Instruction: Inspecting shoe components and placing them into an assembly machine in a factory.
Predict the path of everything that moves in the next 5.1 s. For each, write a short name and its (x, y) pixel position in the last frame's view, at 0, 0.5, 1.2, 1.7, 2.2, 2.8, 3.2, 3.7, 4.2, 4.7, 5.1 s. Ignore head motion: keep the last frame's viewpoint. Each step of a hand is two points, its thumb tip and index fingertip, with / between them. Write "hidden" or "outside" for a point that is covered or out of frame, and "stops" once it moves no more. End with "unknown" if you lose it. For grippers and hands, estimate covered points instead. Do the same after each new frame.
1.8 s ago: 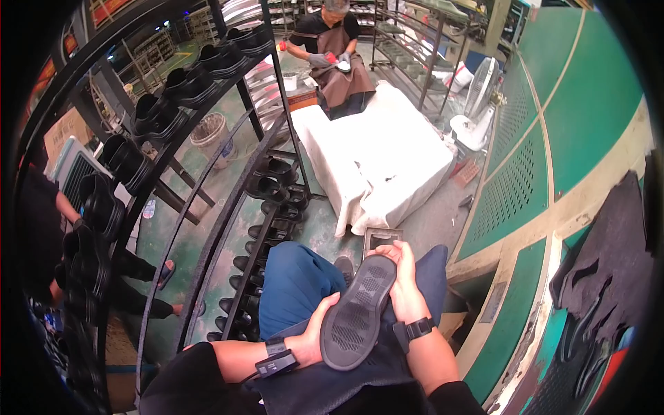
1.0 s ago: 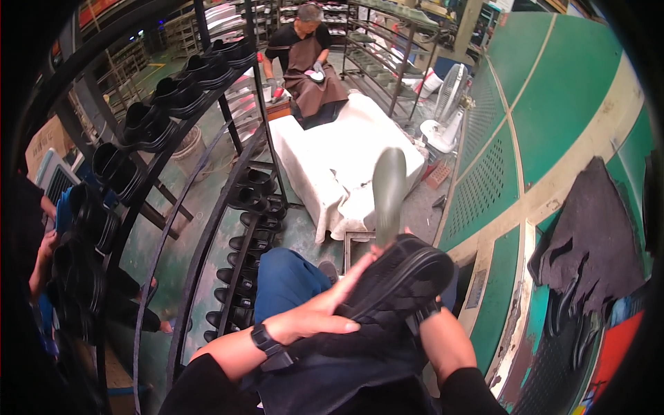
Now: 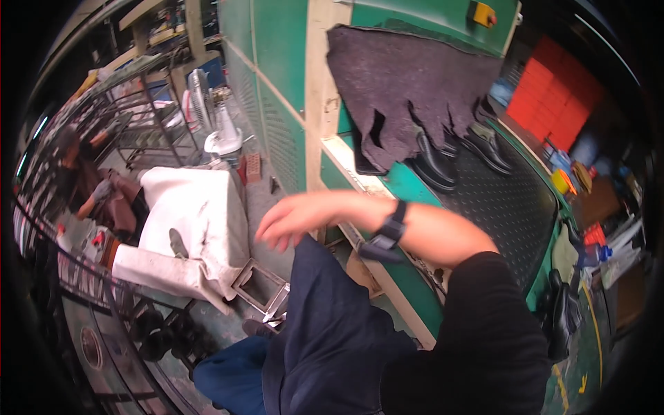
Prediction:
black leather shoe: (434, 166) (430, 169) (477, 181) (287, 338) (286, 346) (287, 339) (284, 342) (283, 352) (281, 356) (277, 355) (270, 352)
left hand: outside (193, 356)/(185, 345) (305, 333)/(289, 279) (269, 336)/(285, 328) (257, 338)/(255, 334) (259, 314)/(262, 308) (253, 306)/(268, 300) (242, 303)/(261, 301) (251, 319)/(262, 316) (242, 316)/(256, 310) (251, 358)/(287, 338)
right hand: (266, 237)/(262, 241) (411, 154)/(434, 142) (499, 171)/(448, 159) (287, 271)/(282, 280) (270, 290)/(267, 300) (280, 289)/(272, 303) (275, 292)/(267, 305) (257, 309)/(256, 321) (252, 325)/(252, 331) (250, 318)/(247, 329) (237, 290)/(235, 314)

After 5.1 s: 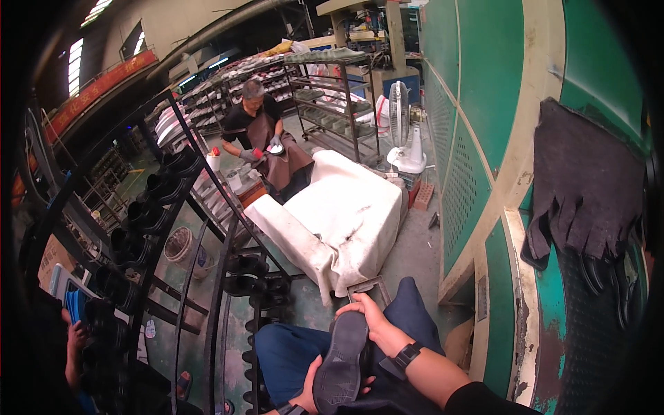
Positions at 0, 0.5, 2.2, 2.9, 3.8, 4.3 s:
black leather shoe: (341, 361) (343, 368) hidden hidden (189, 369) (189, 369)
black leather shoe: (622, 296) (622, 296) (622, 296) (620, 291) (612, 286) (402, 351)
gray-green shoe last: hidden hidden (626, 275) (628, 272) (530, 304) (392, 308)
left hand: (323, 356)/(365, 361) (314, 359)/(344, 361) (196, 366)/(188, 366) (267, 327)/(266, 321) (360, 347)/(366, 326) (370, 350)/(396, 318)
right hand: (354, 297)/(337, 314) (361, 294)/(348, 300) (402, 252)/(393, 247) (627, 273)/(637, 271) (629, 275)/(643, 248) (470, 267)/(445, 271)

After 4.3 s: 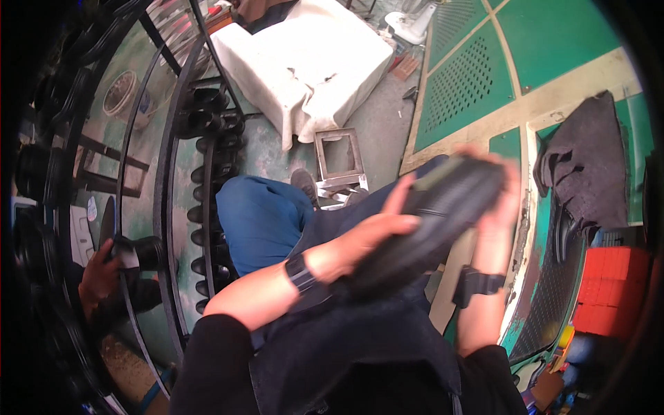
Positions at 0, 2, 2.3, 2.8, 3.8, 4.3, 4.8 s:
black leather shoe: (425, 228) (344, 251) (342, 229) (358, 219) (308, 220) (209, 246) (126, 245)
gray-green shoe last: (438, 174) hidden hidden hidden (306, 45) (288, 58) (288, 58)
left hand: (414, 224)/(420, 185) (346, 181)/(361, 183) (317, 206)/(341, 211) (333, 201)/(347, 195) (292, 324)/(241, 204) (252, 283)/(235, 260) (160, 227)/(153, 232)
right hand: (515, 163)/(485, 153) (344, 194)/(336, 191) (367, 144)/(341, 159) (399, 144)/(367, 142) (355, 102)/(343, 109) (240, 230)/(213, 224) (332, 166)/(314, 167)

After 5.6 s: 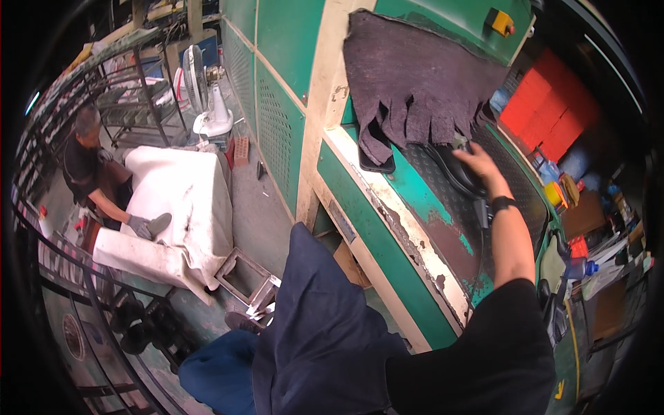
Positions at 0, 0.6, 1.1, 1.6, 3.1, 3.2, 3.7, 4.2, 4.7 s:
black leather shoe: (460, 171) (476, 170) (309, 314) (282, 332) (278, 336) (276, 334) (277, 324) (303, 305) (224, 356)
gray-green shoe last: (460, 142) (488, 140) (305, 258) hidden hidden hidden hidden (285, 261) (140, 238)
left hand: outside (279, 321)/(278, 308) (295, 354)/(268, 313) (250, 346)/(265, 332) (232, 316)/(248, 307) (234, 324)/(250, 313) (253, 357)/(253, 339) (283, 399)/(236, 333) outside/(173, 406)
right hand: (460, 147)/(472, 140) (486, 154)/(478, 155) (313, 229)/(288, 241) (271, 274)/(265, 283) (238, 275)/(235, 297) (239, 268)/(235, 293) (240, 257)/(226, 279) (250, 268)/(241, 277) (194, 334)/(189, 344)

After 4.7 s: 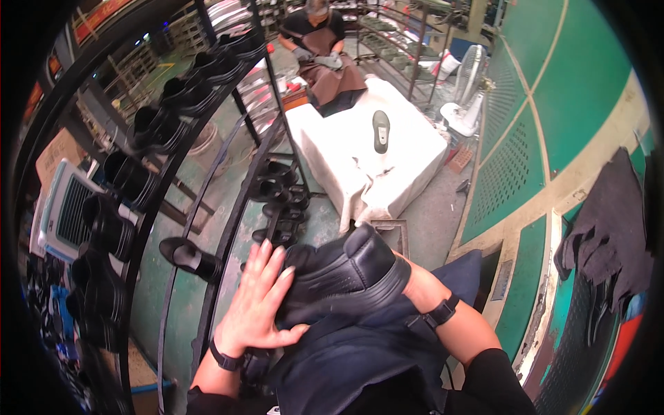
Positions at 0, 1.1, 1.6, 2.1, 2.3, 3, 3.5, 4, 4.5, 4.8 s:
black leather shoe: (337, 276) hidden hidden (211, 197) stops
black leather shoe: hidden hidden (592, 304) (567, 311) (558, 313) (463, 321) (388, 311) (380, 313) (377, 314) (368, 307)
gray-green shoe last: hidden hidden (608, 280) (582, 280) (572, 280) (475, 270) (386, 276) hidden hidden hidden
left hand: (306, 322)/(294, 267) (229, 205)/(221, 193) (308, 249)/(305, 242) (374, 276)/(379, 268) (385, 283)/(391, 275) (449, 330)/(449, 266) (374, 291)/(381, 289) (372, 295)/(365, 290) (384, 259)/(392, 268) (380, 251)/(391, 264)
right hand: (358, 243)/(337, 244) (574, 241)/(564, 235) (597, 291)/(607, 299) (536, 225)/(526, 216) (542, 222)/(534, 215) (548, 244)/(523, 226) (432, 262)/(418, 267) (415, 258)/(401, 265) (411, 260)/(396, 266) (392, 249)/(382, 252)

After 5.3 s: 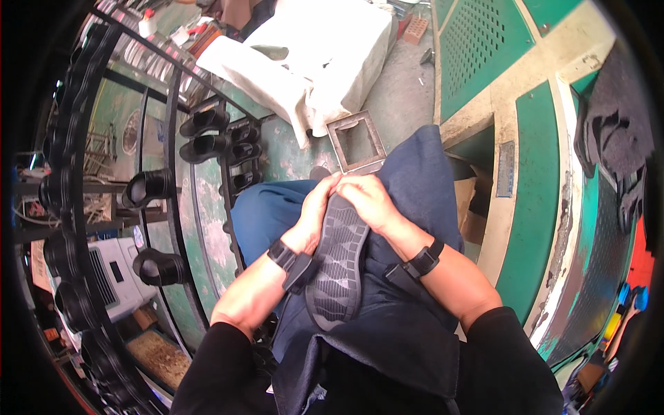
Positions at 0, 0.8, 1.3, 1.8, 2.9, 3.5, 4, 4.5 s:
black leather shoe: (337, 259) (333, 248) (381, 252) (326, 321) (134, 248) (149, 198) stops
gray-green shoe last: hidden hidden hidden (308, 35) (279, 39) stops
left hand: (335, 174)/(348, 183) (316, 240)/(346, 240) (358, 282)/(350, 228) (322, 348)/(299, 252) (176, 220)/(152, 214) (248, 205)/(244, 199) (260, 191)/(254, 187) (246, 194)/(244, 191)
right hand: (341, 188)/(332, 192) (348, 140)/(325, 163) (402, 138)/(377, 147) (356, 102)/(342, 115) (347, 165)/(333, 159) (636, 175)/(630, 168) (636, 189)/(636, 192) (629, 175)/(634, 177)

